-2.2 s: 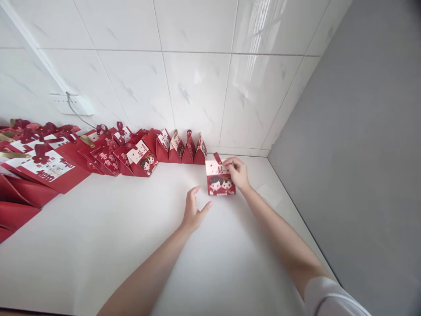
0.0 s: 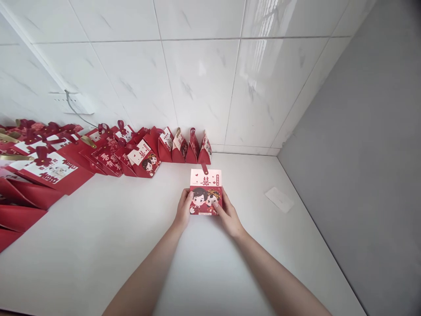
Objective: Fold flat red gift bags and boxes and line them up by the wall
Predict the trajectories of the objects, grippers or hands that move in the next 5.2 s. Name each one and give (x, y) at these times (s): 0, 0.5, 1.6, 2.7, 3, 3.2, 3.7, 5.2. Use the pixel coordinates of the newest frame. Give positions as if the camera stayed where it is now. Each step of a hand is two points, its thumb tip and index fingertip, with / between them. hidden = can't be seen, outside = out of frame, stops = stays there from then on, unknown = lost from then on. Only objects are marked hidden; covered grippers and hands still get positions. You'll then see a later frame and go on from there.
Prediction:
left hand: (192, 191)/(195, 193) (190, 191)/(201, 191) (199, 201)/(207, 187) (194, 192)/(198, 185) (192, 191)/(199, 187) (192, 191)/(199, 186) (192, 191)/(199, 189) (198, 197)/(197, 188)
right hand: (215, 203)/(220, 184) (209, 212)/(214, 190) (211, 212)/(214, 190) (212, 209)/(214, 189) (212, 206)/(210, 192) (212, 207)/(210, 192) (211, 207)/(210, 193) (223, 199)/(214, 199)

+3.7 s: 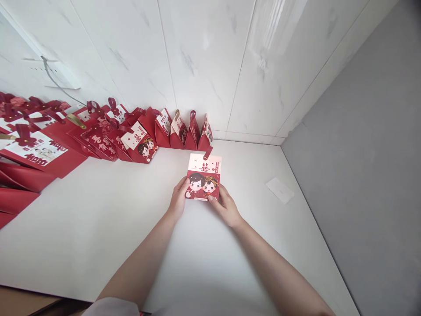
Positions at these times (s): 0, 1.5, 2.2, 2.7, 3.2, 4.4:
left hand: (190, 179)/(197, 177) (196, 185)/(195, 176) (198, 187)/(198, 184) (200, 193)/(190, 170) (202, 193)/(200, 173) (204, 194)/(200, 173)
right hand: (209, 196)/(209, 181) (222, 188)/(212, 187) (222, 188)/(218, 178) (215, 199)/(208, 187) (211, 198)/(207, 185) (211, 197)/(209, 186)

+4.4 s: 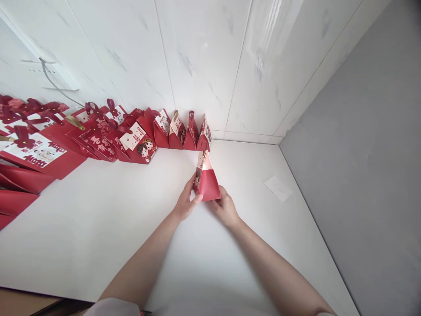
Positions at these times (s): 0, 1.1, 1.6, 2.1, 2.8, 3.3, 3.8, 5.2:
red triangular gift box with cartoon couple: (207, 180) (207, 180) (208, 180) (208, 180) (207, 180) (201, 183) (200, 184) (200, 191)
left hand: (203, 193)/(199, 173) (202, 194)/(198, 173) (202, 193)/(198, 172) (202, 194)/(198, 172) (202, 194)/(198, 173) (198, 194)/(196, 176) (177, 181)/(187, 173) (180, 178)/(194, 178)
right hand: (210, 197)/(208, 186) (210, 197)/(208, 184) (210, 197)/(208, 185) (210, 196)/(208, 185) (210, 197)/(207, 186) (213, 194)/(209, 186) (214, 191)/(215, 183) (208, 199)/(205, 198)

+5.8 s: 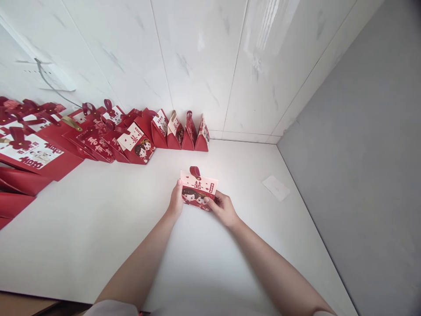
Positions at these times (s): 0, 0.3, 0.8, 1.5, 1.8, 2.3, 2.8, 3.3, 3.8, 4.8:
red triangular gift box with cartoon couple: (198, 190) (199, 190) (199, 190) (200, 194) (206, 196) (207, 198) (212, 194) (203, 177) (203, 173) (202, 172)
left hand: (178, 179)/(192, 179) (179, 179)/(192, 179) (179, 181)/(191, 178) (201, 191)/(197, 186) (204, 195)/(202, 189) (203, 196)/(202, 190) (210, 202)/(204, 187) (192, 183)/(192, 174) (189, 182)/(195, 180) (189, 181)/(193, 179)
right hand: (205, 199)/(203, 198) (205, 199)/(203, 198) (208, 195)/(208, 196) (200, 182)/(195, 179) (209, 184)/(204, 187) (208, 182)/(211, 184) (225, 160)/(219, 167) (210, 193)/(215, 179) (217, 187)/(212, 179) (216, 186)/(213, 178)

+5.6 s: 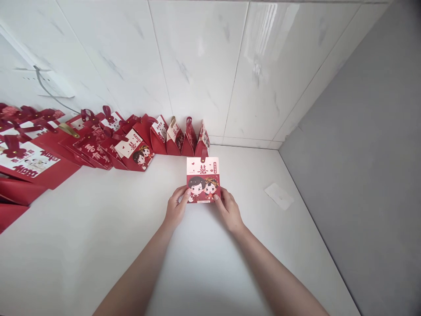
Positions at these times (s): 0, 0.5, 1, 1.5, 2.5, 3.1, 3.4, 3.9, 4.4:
red triangular gift box with cartoon couple: (203, 180) (203, 180) (203, 180) (204, 180) (204, 180) (203, 180) (203, 180) (209, 187) (208, 186)
left hand: (189, 191)/(192, 186) (189, 191)/(192, 187) (189, 190)/(192, 187) (189, 190)/(193, 187) (189, 191)/(192, 186) (189, 191)/(192, 186) (190, 191)/(192, 186) (197, 199)/(199, 190) (195, 197)/(197, 187)

